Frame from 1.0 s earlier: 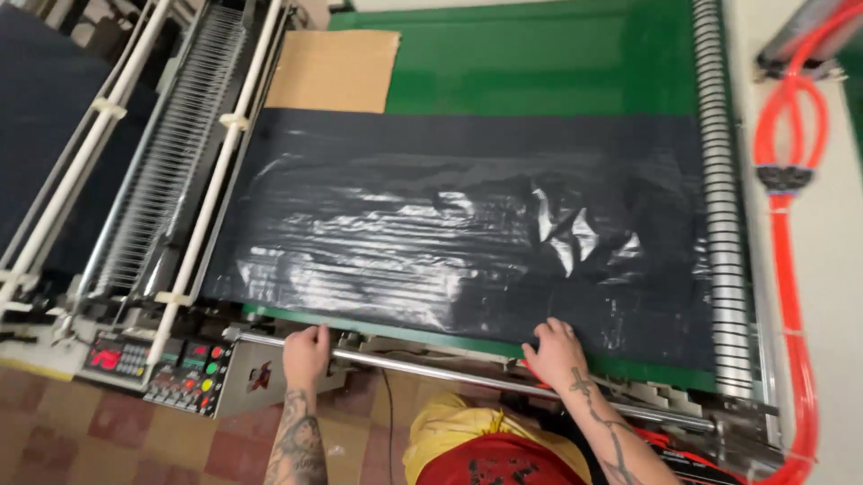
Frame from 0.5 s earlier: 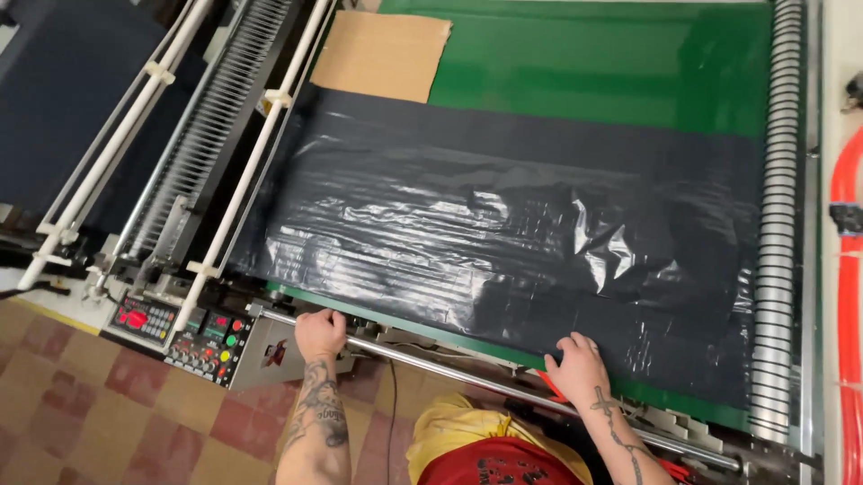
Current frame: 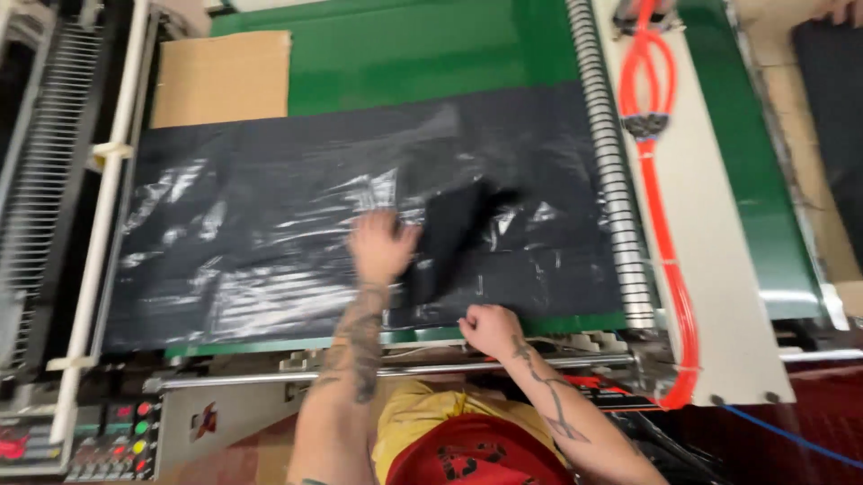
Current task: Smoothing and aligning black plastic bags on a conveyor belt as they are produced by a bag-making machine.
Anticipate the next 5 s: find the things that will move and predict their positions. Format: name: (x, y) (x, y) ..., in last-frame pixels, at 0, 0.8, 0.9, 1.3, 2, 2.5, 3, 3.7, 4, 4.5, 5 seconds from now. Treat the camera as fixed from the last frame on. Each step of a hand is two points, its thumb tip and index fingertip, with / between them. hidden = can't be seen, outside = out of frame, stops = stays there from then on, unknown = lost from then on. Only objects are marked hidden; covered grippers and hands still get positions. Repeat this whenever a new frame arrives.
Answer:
black plastic bag: (330, 222) (376, 213) (376, 213) (376, 213) hidden hidden hidden hidden hidden hidden hidden
black plastic bag: hidden hidden hidden (169, 231) (356, 211) (373, 221) (373, 221) hidden hidden hidden hidden
black plastic bag: hidden hidden hidden hidden hidden hidden (163, 243) (345, 226) (360, 220) stops
left hand: (411, 234)/(390, 219) (266, 355)/(267, 376) (264, 359)/(265, 374) (229, 348)/(235, 355) (528, 199)/(534, 195) (277, 350)/(274, 363) (248, 356)/(255, 373) (470, 240)/(470, 238) (277, 321)/(274, 335) (247, 351)/(249, 355) (314, 255)/(290, 248)
right hand: (461, 325)/(475, 329) (462, 320)/(475, 306) (464, 323)/(475, 308) (464, 326)/(474, 313) (466, 321)/(473, 313) (462, 324)/(474, 304) (464, 328)/(475, 303) (464, 321)/(474, 318) (462, 323)/(473, 307) (465, 326)/(477, 307) (459, 325)/(475, 334)

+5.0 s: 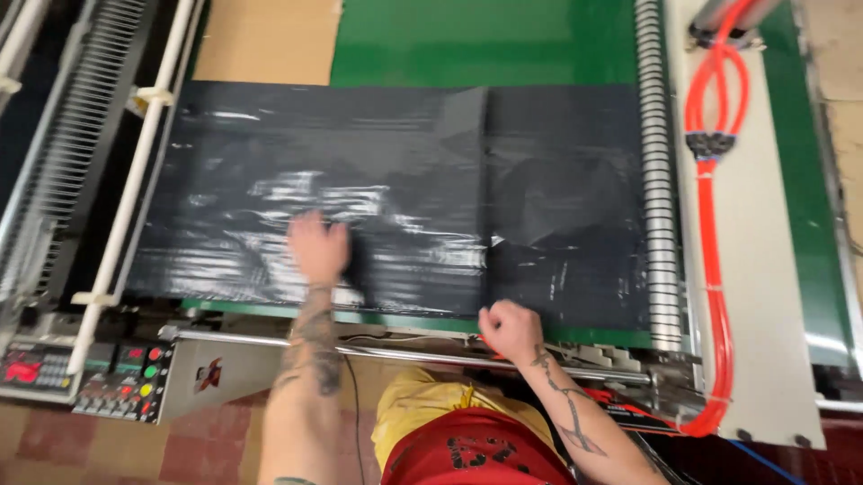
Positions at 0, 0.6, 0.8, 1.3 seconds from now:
black plastic bag: (317, 195) (393, 197) (402, 202) (402, 202)
left hand: (344, 229)/(321, 219) (384, 275)/(380, 275) (292, 307)/(289, 321) (274, 312)/(274, 322)
right hand: (480, 319)/(495, 330) (477, 314)/(490, 303) stops

